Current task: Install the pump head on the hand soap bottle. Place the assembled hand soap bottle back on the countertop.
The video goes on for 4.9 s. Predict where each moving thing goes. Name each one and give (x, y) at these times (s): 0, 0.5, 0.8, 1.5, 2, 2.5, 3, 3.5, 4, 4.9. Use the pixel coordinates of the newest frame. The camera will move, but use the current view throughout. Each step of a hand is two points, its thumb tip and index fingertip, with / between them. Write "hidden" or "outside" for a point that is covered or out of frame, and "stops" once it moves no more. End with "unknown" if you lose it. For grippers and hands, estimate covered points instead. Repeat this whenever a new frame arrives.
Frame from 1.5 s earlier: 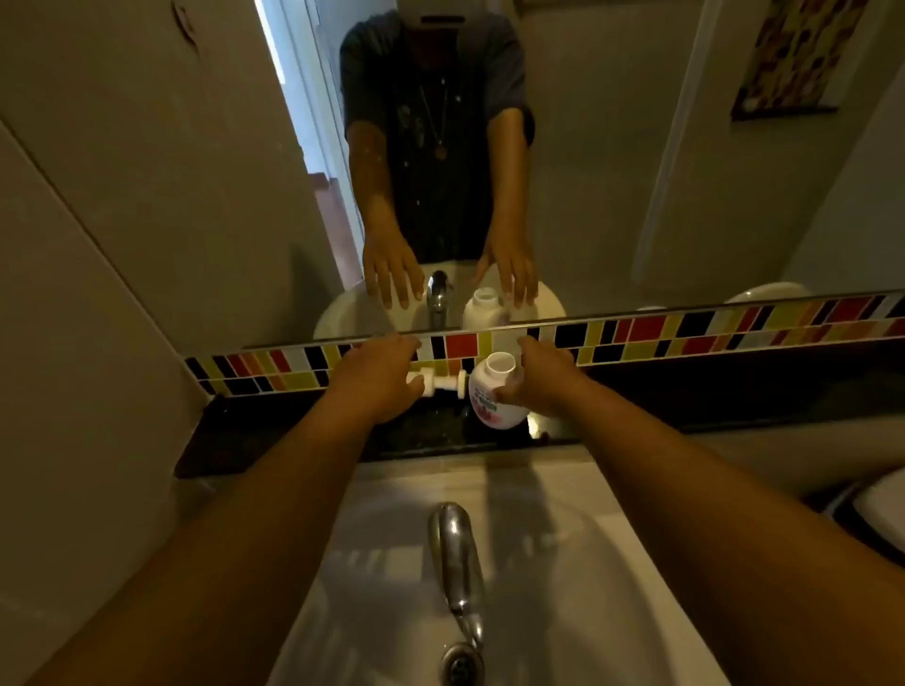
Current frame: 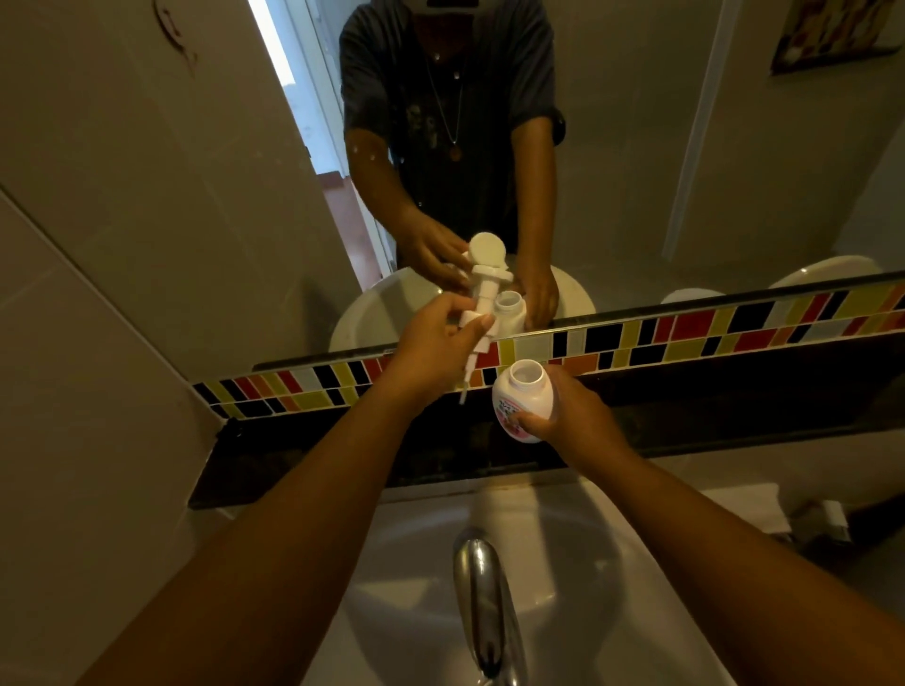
white hand soap bottle: (523, 402) (523, 402) (526, 402) (527, 403) (529, 407) (528, 406) (529, 405) (531, 405) (528, 403) (451, 406)
white pump head: (484, 304) (491, 283) (511, 314) (523, 353) (526, 353) (526, 355) (526, 356) (526, 354) (524, 353) (435, 360)
left hand: (488, 310)/(485, 305) (499, 298)/(487, 283) (527, 334)/(506, 314) (526, 380)/(519, 354) (554, 380)/(533, 342) (535, 390)/(523, 355) (532, 386)/(513, 349) (546, 382)/(521, 347) (543, 381)/(525, 340) (465, 401)/(443, 362)
right hand: (506, 417)/(526, 377) (501, 416)/(524, 377) (498, 415)/(523, 378) (504, 421)/(535, 377) (510, 416)/(533, 372) (514, 418)/(536, 372) (515, 417)/(535, 371) (516, 415)/(533, 369) (523, 417)/(528, 369) (424, 341)/(427, 336)

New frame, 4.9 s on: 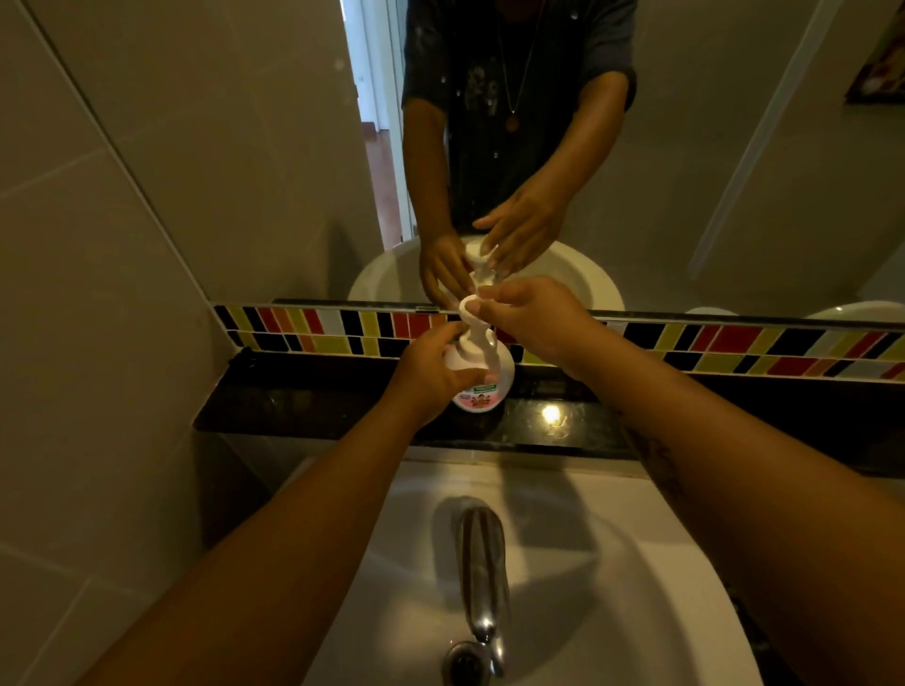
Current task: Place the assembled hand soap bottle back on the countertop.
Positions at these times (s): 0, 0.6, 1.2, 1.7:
left hand: (496, 372)/(478, 329) (478, 376)/(471, 331) (469, 381)/(452, 332) (465, 370)/(455, 336)
right hand: (471, 302)/(471, 299) (470, 314)/(479, 298) (499, 353)/(512, 325) (488, 372)/(504, 337)

